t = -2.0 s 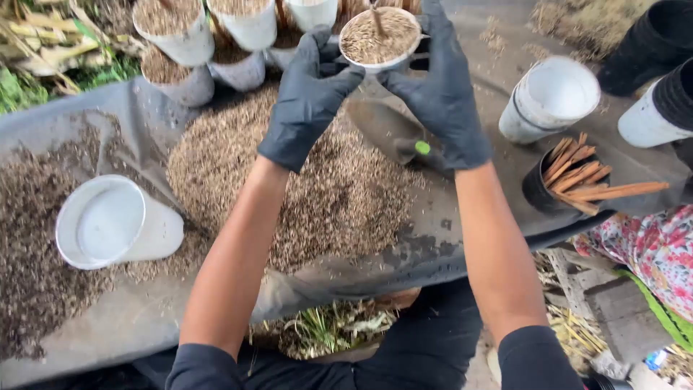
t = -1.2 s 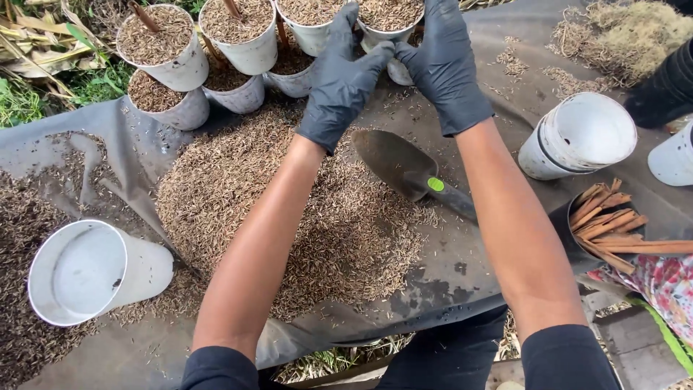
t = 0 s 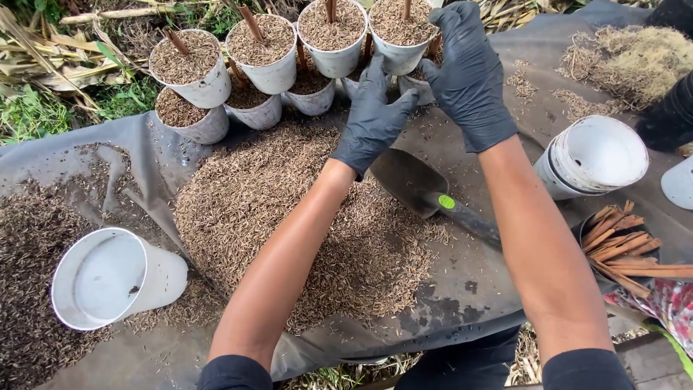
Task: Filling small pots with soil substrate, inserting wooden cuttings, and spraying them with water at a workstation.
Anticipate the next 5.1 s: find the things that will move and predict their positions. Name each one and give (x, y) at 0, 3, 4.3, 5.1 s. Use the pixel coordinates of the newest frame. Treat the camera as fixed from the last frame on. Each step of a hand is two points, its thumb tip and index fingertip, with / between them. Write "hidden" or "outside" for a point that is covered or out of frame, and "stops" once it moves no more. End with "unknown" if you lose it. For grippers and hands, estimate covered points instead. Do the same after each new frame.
white spray bottle with red trigger: hidden outside (427, 340) (423, 352)
left hand: (417, 88)/(383, 42) outside/(418, 360) outside/(341, 322) outside/(338, 333)
right hand: (424, 55)/(432, 16) outside/(661, 325) (555, 267)/(501, 196) (533, 266)/(490, 226)

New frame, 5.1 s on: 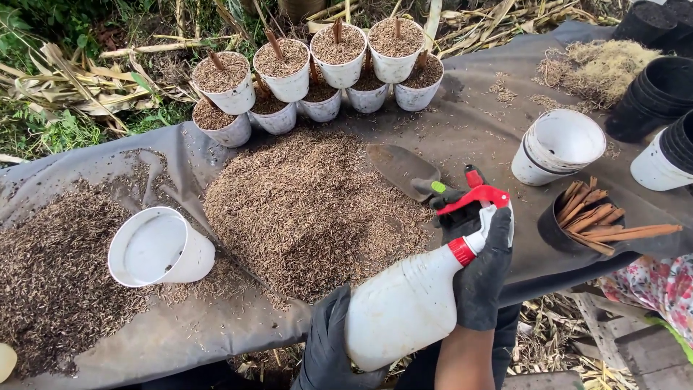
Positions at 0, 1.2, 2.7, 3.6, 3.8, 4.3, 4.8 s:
white spray bottle with red trigger: (420, 297) (425, 309) (427, 319) (425, 318) (421, 320) (405, 321) (400, 323)
left hand: (386, 363)/(348, 290) (408, 384)/(354, 310) (371, 345)/(356, 314) (412, 386)/(359, 317) (413, 382)/(363, 314) (416, 385)/(358, 313) (420, 386)/(356, 311)
right hand: (503, 209)/(471, 188) (505, 214)/(477, 187) (509, 238)/(495, 207) (492, 234)/(483, 209) (473, 240)/(465, 211) (407, 254)/(375, 248) (393, 265)/(362, 253)

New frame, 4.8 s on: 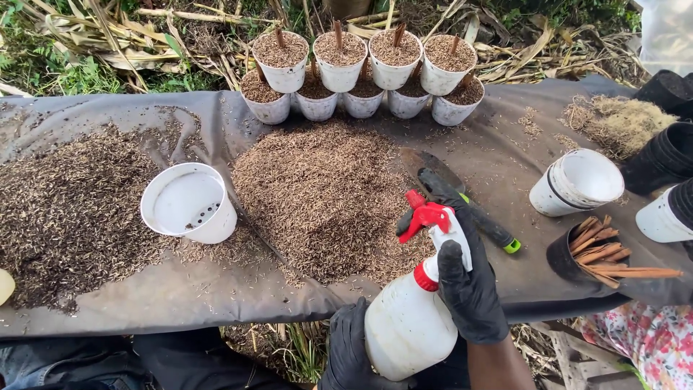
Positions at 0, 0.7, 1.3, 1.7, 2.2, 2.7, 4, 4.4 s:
white spray bottle with red trigger: (415, 314) (411, 306) (417, 311) (419, 316) (424, 321) (449, 326) (476, 343) (510, 324)
left hand: (411, 384)/(361, 302) (390, 355)/(361, 306) (368, 332)/(363, 303) (373, 341)/(363, 302) (375, 344)/(365, 301) (399, 356)/(391, 306) outside/(413, 314) (486, 384)/(441, 301)
right hand: (456, 243)/(406, 237) (443, 237)/(393, 229) (469, 248)/(466, 209) (489, 254)/(432, 236) (500, 257)/(470, 227) (548, 262)/(535, 222) (561, 277)/(539, 207) (554, 267)/(531, 186)

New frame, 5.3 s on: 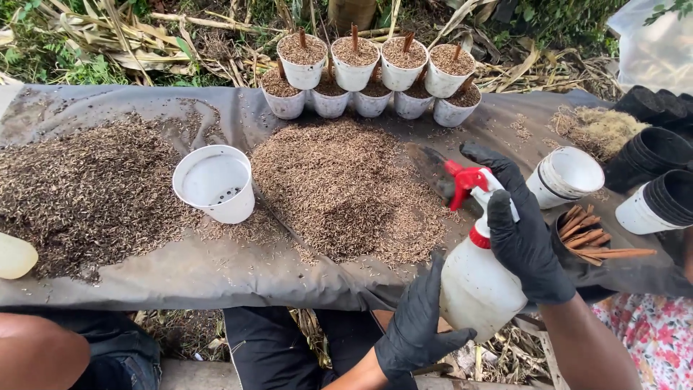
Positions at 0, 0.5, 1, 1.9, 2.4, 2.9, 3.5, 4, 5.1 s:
white spray bottle with red trigger: (483, 273) (528, 299) (515, 295) (494, 284) (517, 274) (493, 264) (512, 262) (519, 286) (470, 287)
left hand: (473, 333)/(439, 258) (489, 357)/(474, 282) (486, 351)/(472, 277) (488, 345)/(464, 269) (507, 342)/(470, 250) (481, 319)/(471, 253) (492, 326)/(471, 236) (504, 350)/(477, 263) (482, 337)/(462, 261)
right hand: (503, 196)/(489, 163) (603, 224)/(587, 171) (580, 220)/(569, 175) (513, 208)/(494, 161) (567, 204)/(568, 160) (517, 188)/(499, 140) (581, 186)/(562, 156) (582, 212)/(572, 175) (495, 235)/(483, 180)

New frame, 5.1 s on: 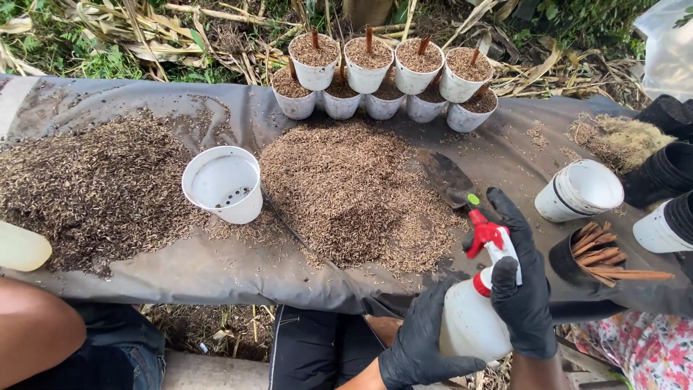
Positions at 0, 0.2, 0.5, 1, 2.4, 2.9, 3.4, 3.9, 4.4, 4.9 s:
white spray bottle with red trigger: (478, 309) (477, 305) (475, 302) (494, 310) (473, 306) (467, 306) (472, 308) (491, 314) stops
left hand: (487, 359)/(470, 278) (487, 356)/(468, 278) (485, 357)/(458, 272) (487, 365)/(457, 275) (483, 363)/(428, 272) (479, 361)/(432, 272) (480, 356)/(443, 272) (489, 366)/(457, 280) (482, 366)/(464, 284) (481, 368)/(468, 291)
right hand: (507, 260)/(497, 199) (502, 256)/(490, 195) (507, 255)/(498, 192) (561, 266)/(552, 211) (511, 259)/(506, 198) (491, 264)/(490, 198) (508, 262)/(504, 207) (556, 274)/(552, 221) (565, 273)/(564, 223) (554, 274)/(551, 218)

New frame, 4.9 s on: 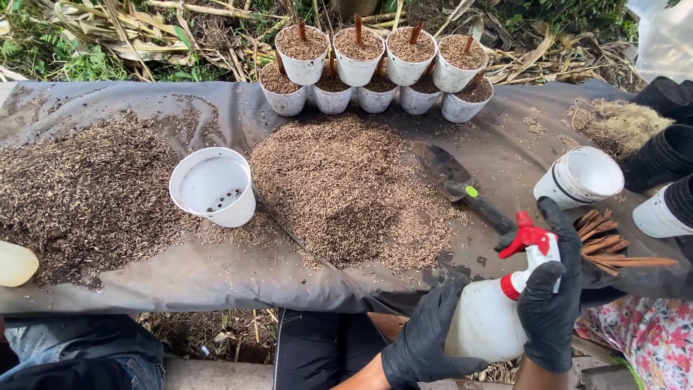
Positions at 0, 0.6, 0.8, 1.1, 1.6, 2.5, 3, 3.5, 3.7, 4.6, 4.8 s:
white spray bottle with red trigger: (492, 310) (469, 303) (468, 303) (472, 305) (482, 316) (545, 365) (518, 381) (506, 388) outside (502, 377) (502, 377)
left hand: (484, 363)/(469, 285) (476, 354)/(429, 272) (476, 354)/(424, 272) (478, 355)/(427, 275) (485, 368)/(453, 284) (480, 381)/(481, 322) (469, 372)/(472, 324) (445, 340)/(456, 297) (435, 328)/(445, 290) (393, 344)/(401, 299) (366, 341)/(375, 300)
right hand: (557, 267)/(551, 208) (489, 264)/(476, 201) (485, 272)/(474, 202) (482, 280)/(472, 213) (500, 282)/(496, 225) (542, 346)/(577, 314) unknown

